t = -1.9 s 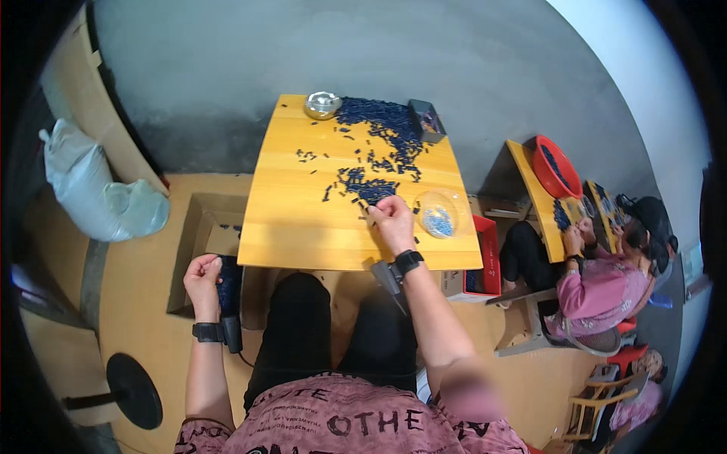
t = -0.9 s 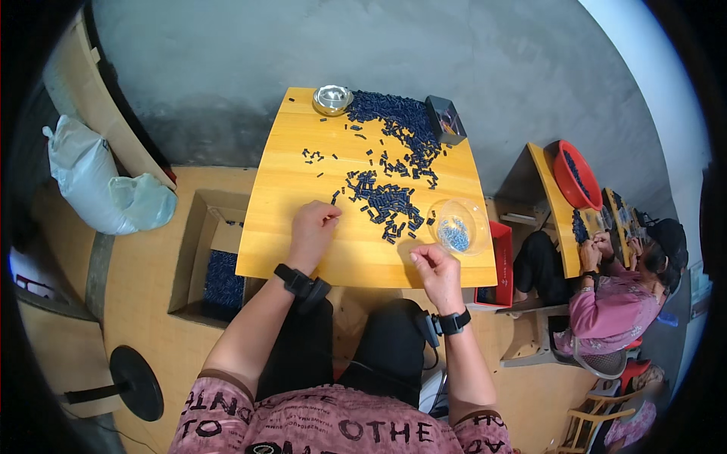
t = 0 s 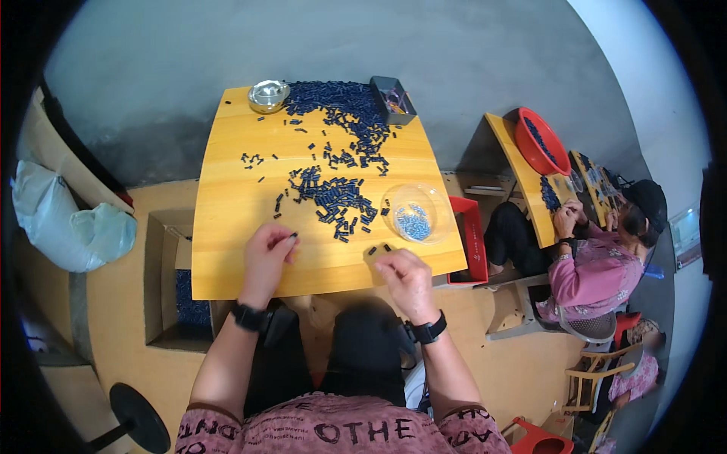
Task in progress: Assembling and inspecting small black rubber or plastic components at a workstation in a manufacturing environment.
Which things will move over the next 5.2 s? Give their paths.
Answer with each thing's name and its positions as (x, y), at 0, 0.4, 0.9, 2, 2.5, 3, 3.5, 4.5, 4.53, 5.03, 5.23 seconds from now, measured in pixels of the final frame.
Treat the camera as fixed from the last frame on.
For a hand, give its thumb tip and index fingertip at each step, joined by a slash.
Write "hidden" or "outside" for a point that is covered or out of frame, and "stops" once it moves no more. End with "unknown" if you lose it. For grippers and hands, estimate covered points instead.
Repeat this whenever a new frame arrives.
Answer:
small black plastic shell: (294, 235) (288, 291) (295, 291) (317, 302) (345, 330) (353, 348) (351, 341) (339, 336) stops
left hand: (292, 240)/(290, 235) (283, 294)/(284, 289) (289, 293)/(290, 289) (309, 307)/(312, 301) (334, 335)/(338, 324) (342, 352)/(347, 343) (347, 353)/(352, 333) (326, 338)/(334, 329) stops
right hand: (382, 265)/(383, 261) (429, 210)/(429, 206) (413, 207)/(413, 205) (427, 205)/(423, 202) (395, 311)/(388, 301) (367, 354)/(369, 344) (360, 344)/(362, 335) (348, 344)/(350, 337) (348, 343)/(350, 337) (350, 341)/(347, 331) (348, 341)/(345, 331)

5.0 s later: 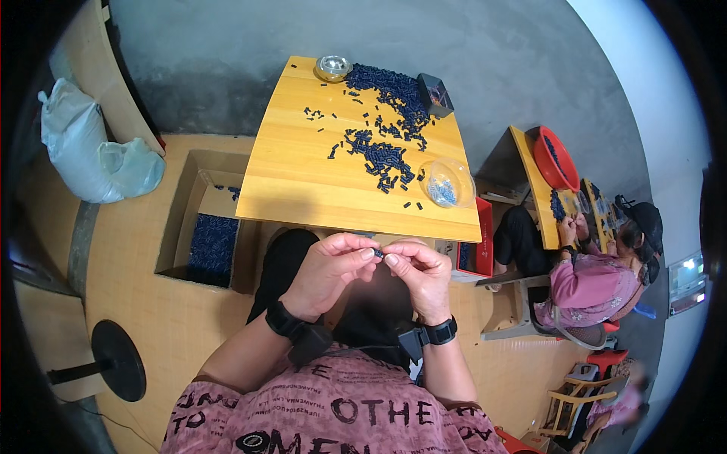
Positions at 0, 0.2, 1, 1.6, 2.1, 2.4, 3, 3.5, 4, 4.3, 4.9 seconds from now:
small black plastic shell: (378, 253) (378, 253) (316, 206) (313, 203) (337, 210) (328, 217) (387, 231) (407, 251) (410, 257) (395, 237) hidden
small black plastic shell: hidden hidden hidden hidden (353, 194) (354, 195) (399, 243) (412, 257) (413, 261) (398, 241) hidden
left hand: (367, 252)/(375, 245) (366, 252)/(374, 245) (308, 208)/(312, 201) (304, 204)/(309, 197) (327, 213)/(331, 204) (319, 217)/(322, 209) (376, 230)/(385, 221) (398, 249)/(406, 241) (402, 255)/(410, 249) (390, 239)/(398, 229) (348, 182)/(348, 167)
right hand: (388, 261)/(389, 250) (387, 261)/(386, 250) (346, 178)/(342, 173) (341, 174)/(340, 173) (364, 207)/(363, 203) (357, 199)/(359, 194) (403, 248)/(401, 243) (417, 264)/(421, 260) (414, 265)/(421, 262) (402, 249)/(407, 245) (355, 188)/(359, 186)

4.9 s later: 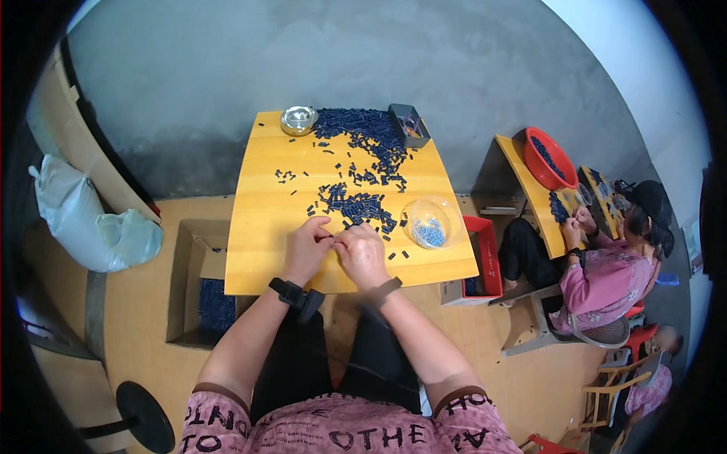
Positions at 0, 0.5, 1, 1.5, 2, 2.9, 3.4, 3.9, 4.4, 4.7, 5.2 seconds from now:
small black plastic shell: hidden hidden hidden hidden hidden hidden hidden (328, 256) (337, 259) (322, 268) (324, 270)
left hand: (329, 239)/(327, 224) (326, 236)/(328, 221) (328, 237)/(329, 229) (331, 237)/(329, 233) (322, 235)/(320, 230) (237, 265)/(236, 257) (356, 249)/(358, 245) (326, 259)/(324, 256) (337, 264)/(339, 257) (321, 272)/(321, 265) (322, 274)/(322, 268)
right hand: (336, 245)/(340, 243) (333, 231)/(339, 232) (333, 233)/(337, 237) (336, 232)/(337, 236) (333, 224)/(339, 231) (422, 217)/(419, 217) (440, 223)/(438, 220) (422, 221)/(423, 222) (429, 223)/(431, 219) (427, 228)/(425, 222) (418, 221)/(418, 221)

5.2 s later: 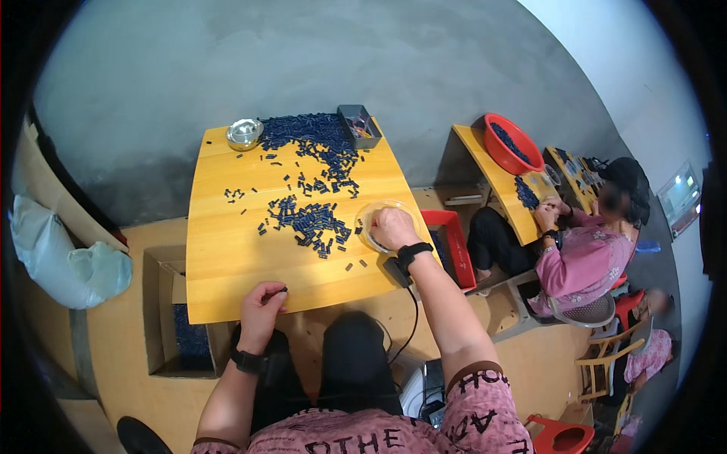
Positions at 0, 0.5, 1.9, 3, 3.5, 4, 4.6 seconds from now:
small black plastic shell: (284, 289) (282, 289) (333, 313) (312, 343) (310, 346) (297, 318) (275, 302)
left hand: (283, 294)/(282, 287) (282, 293)/(282, 286) (328, 319)/(328, 306) (308, 345)/(309, 340) (304, 348)/(303, 343) (288, 319)/(290, 319) (269, 302)/(271, 299)
right hand: (377, 226)/(377, 226) (379, 226)/(380, 222) (349, 315)/(348, 306) (320, 345)/(323, 341) (317, 347)/(315, 343) (301, 315)/(298, 314) (305, 242)/(310, 243)

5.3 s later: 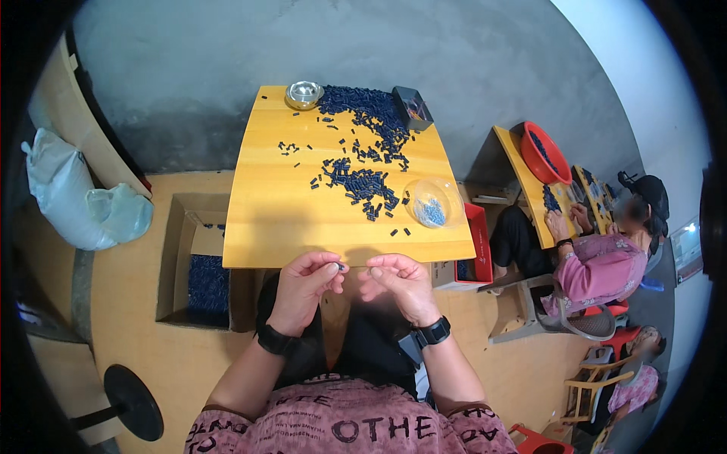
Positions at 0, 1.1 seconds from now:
small black plastic shell: (342, 267) (362, 293)
small black plastic shell: (367, 269) (368, 299)
left hand: (332, 267)/(336, 258) (353, 294)/(358, 285)
right hand: (376, 269)/(369, 260) (373, 303)/(379, 300)

